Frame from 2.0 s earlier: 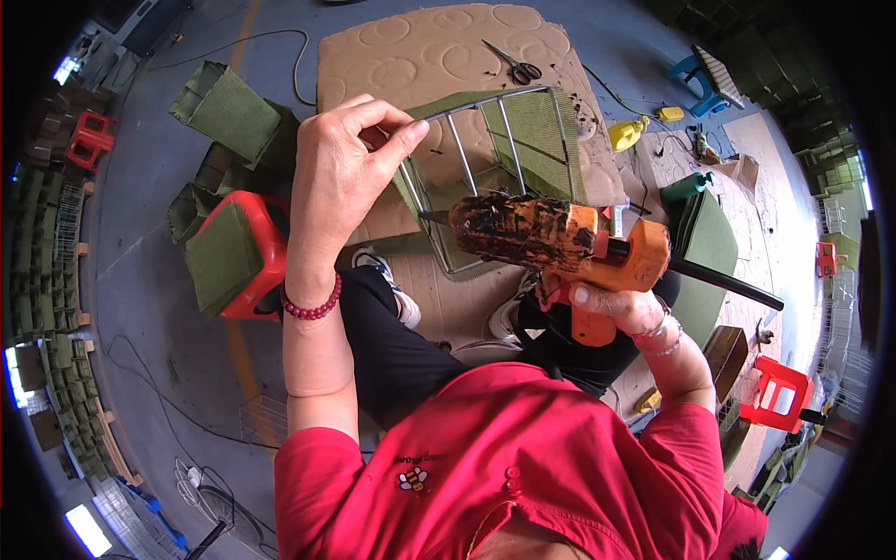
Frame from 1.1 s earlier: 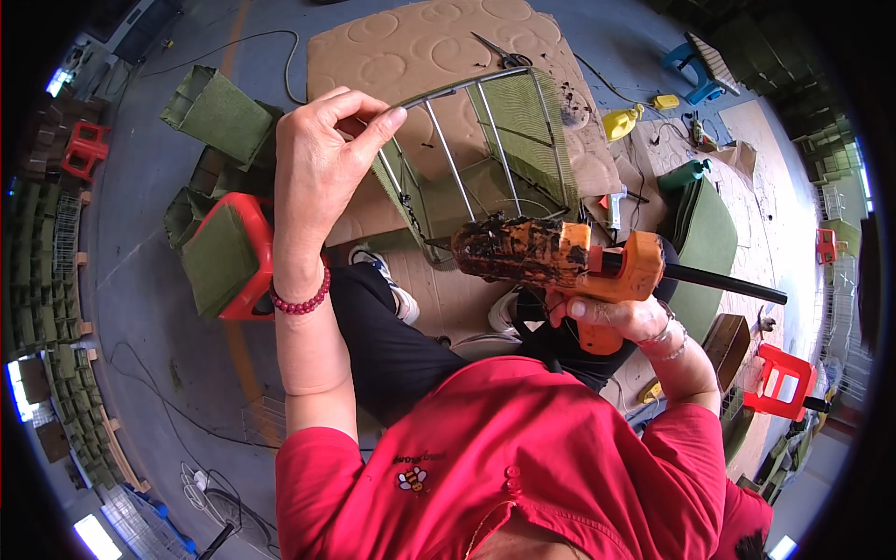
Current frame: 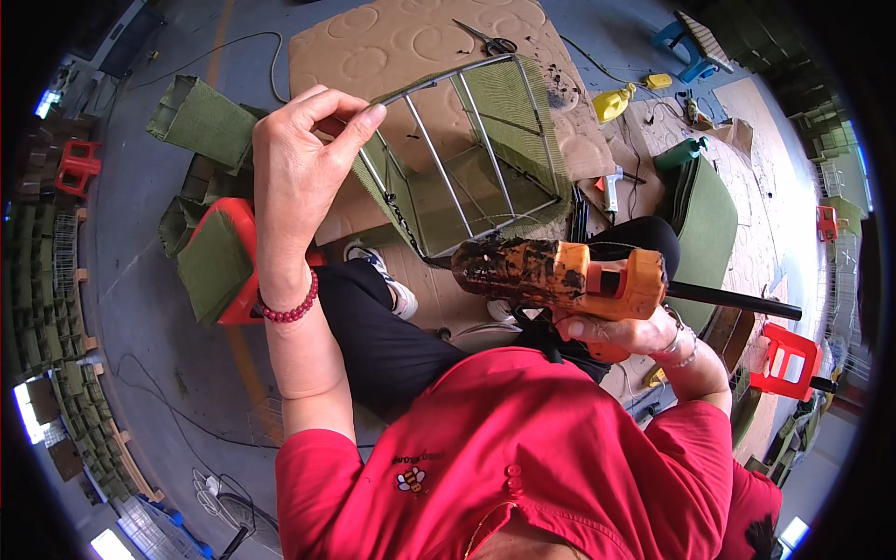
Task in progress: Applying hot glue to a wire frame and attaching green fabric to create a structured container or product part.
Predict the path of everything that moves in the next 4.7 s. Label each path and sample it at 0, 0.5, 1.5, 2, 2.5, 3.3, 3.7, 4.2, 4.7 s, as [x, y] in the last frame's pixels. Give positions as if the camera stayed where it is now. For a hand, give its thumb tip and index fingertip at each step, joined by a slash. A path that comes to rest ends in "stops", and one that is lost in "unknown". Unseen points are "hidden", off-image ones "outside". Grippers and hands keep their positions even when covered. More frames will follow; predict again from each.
orange hot glue gun: [571, 277] [567, 272] [595, 282] [584, 283] [609, 276] [629, 273] [638, 266] [635, 268] [620, 270]
right hand: [564, 329]/[555, 305] [557, 328]/[546, 304] [582, 335]/[567, 306] [571, 336]/[557, 312] [593, 328]/[585, 297] [614, 317]/[609, 292] [623, 313]/[616, 287] [617, 319]/[610, 283] [604, 325]/[594, 294]

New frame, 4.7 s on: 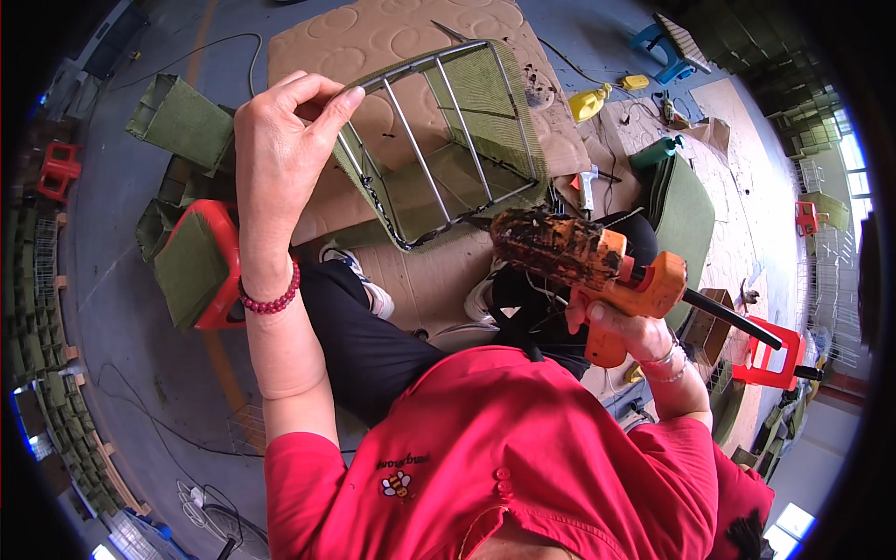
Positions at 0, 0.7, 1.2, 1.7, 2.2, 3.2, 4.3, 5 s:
orange hot glue gun: [598, 260] [635, 254] [635, 255] [642, 258] [662, 222] [662, 191] [664, 157] [660, 154]
wire frame with green fabric cover: [440, 144] [445, 144] [449, 142] [462, 143] [483, 126] stops
left hand: [359, 92]/[339, 100] [357, 90]/[337, 99] [361, 86]/[343, 95] [379, 83]/[358, 92] [403, 60]/[383, 65] [404, 62]/[384, 68] stops
right hand: [584, 315]/[572, 286] [616, 292]/[603, 271] [613, 293]/[608, 277] [617, 292]/[614, 275] [638, 257]/[637, 243] [638, 223]/[634, 209] [637, 188]/[634, 179] [635, 184]/[632, 181]

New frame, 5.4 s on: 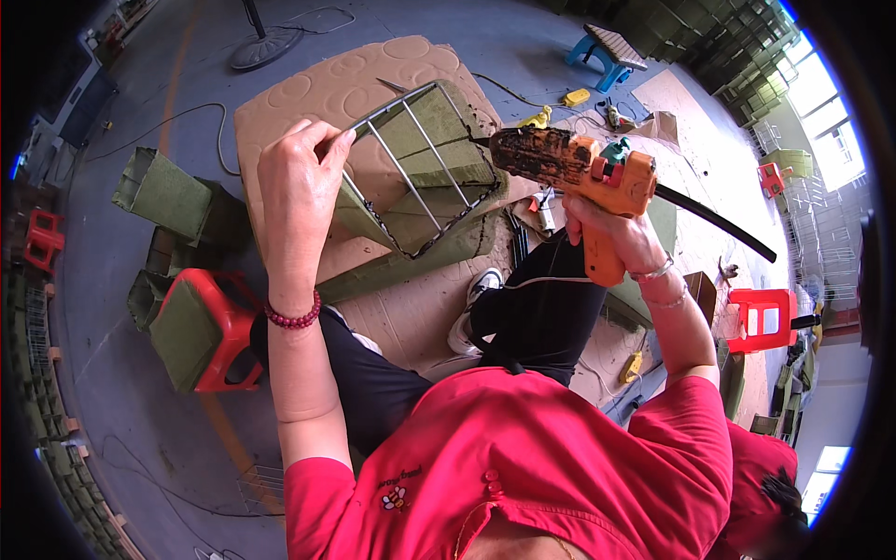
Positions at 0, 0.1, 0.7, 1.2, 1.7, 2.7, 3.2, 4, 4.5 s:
orange hot glue gun: [584, 167] [583, 172] [589, 178] [596, 208] [598, 201] [587, 196] [586, 237] [598, 161] [514, 152]
wire frame with green fabric cover: [420, 168] [420, 168] [419, 168] [417, 170] [422, 172] [418, 173] [419, 179] [360, 135] [343, 122]
left hand: [349, 134]/[336, 143] [349, 134]/[336, 142] [348, 134]/[333, 139] [350, 134]/[335, 140] [352, 136]/[338, 141] [352, 137]/[338, 141] [354, 138]/[338, 141] [294, 94]/[284, 108] [403, 151]/[400, 144]
right hand: [567, 202]/[568, 196] [567, 208]/[568, 199] [574, 212]/[571, 204] [582, 242]/[582, 230] [582, 236]/[584, 226] [573, 232]/[571, 222] [573, 276]/[573, 262] [604, 178]/[572, 174] [528, 145]/[492, 144]

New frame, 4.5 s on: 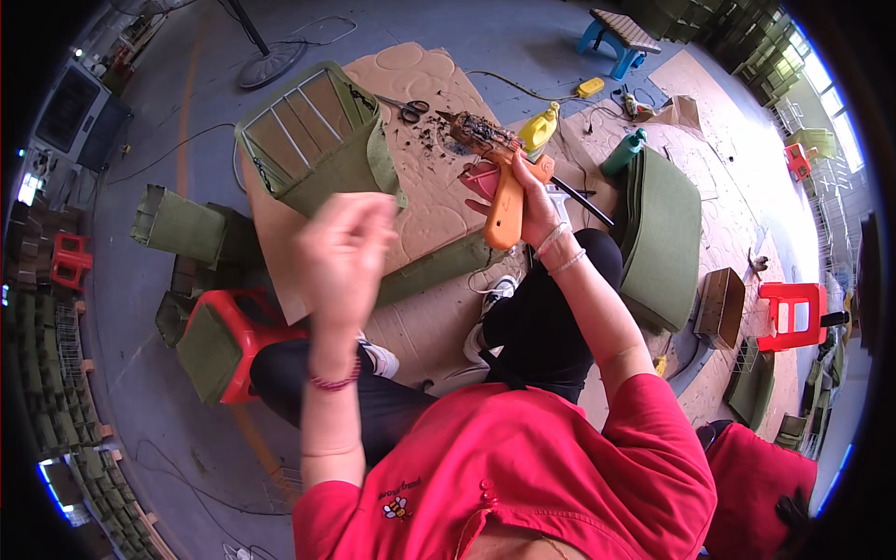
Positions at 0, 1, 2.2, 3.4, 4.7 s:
orange hot glue gun: [507, 162] [513, 197] [561, 219] [533, 138] [482, 165]
left hand: [366, 190]/[366, 180] [450, 213]/[457, 215] [343, 232]/[357, 233] [231, 485]/[245, 496] [397, 292]/[404, 278]
right hand: [521, 153]/[484, 155] [516, 227]/[489, 193] [567, 256]/[540, 216] [522, 157]/[511, 141] [566, 135]/[559, 144]

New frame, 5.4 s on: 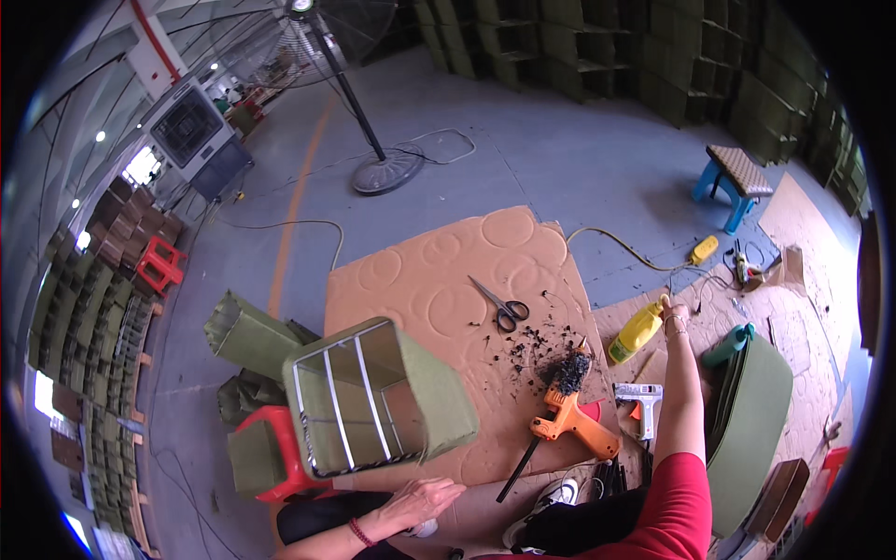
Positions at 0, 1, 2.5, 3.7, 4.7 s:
wire frame with green fabric cover: [375, 399] [375, 399] [358, 435] [339, 430] [359, 429]
left hand: [455, 499]/[464, 488] outside/[460, 509] [411, 476]/[409, 471] [387, 458]/[380, 464] [404, 466]/[401, 457]
right hand: [661, 298]/[668, 311] [478, 559]/[463, 516] [459, 471]/[434, 462] [421, 467]/[399, 447] [438, 468]/[425, 452]

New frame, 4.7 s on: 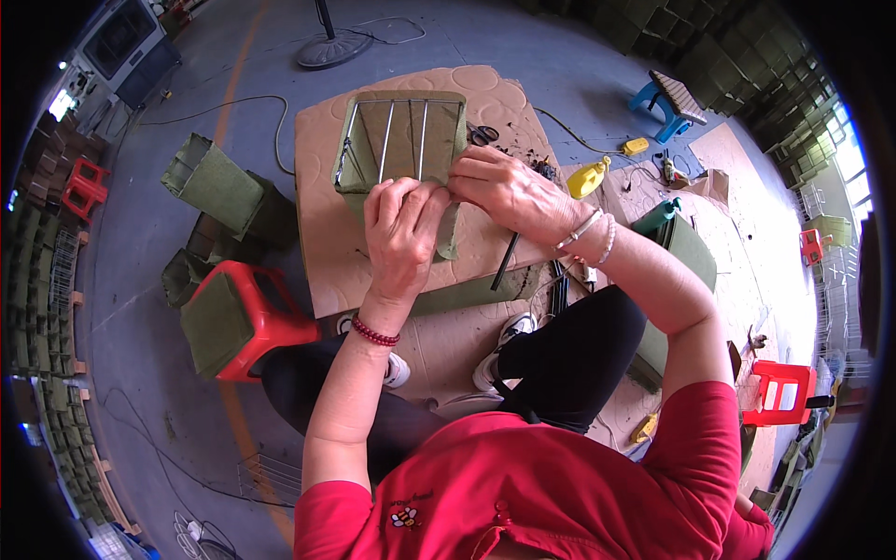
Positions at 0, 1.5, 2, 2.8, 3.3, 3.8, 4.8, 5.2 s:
wire frame with green fabric cover: [403, 162] [407, 171] [404, 173] [409, 177] [404, 167] [400, 177] stops
left hand: [438, 209]/[442, 191] [420, 192]/[434, 176] [426, 193]/[444, 160] [400, 201]/[413, 176] [409, 191]/[423, 164] [412, 198]/[421, 171] [389, 200]/[403, 174] [411, 178]/[423, 155]
right hand: [473, 205]/[461, 189] [460, 196]/[458, 184] [469, 203]/[464, 194] [465, 203]/[459, 191] [445, 191]/[456, 186] [480, 195]/[463, 176] [454, 203]/[452, 195] [452, 173]/[455, 164]

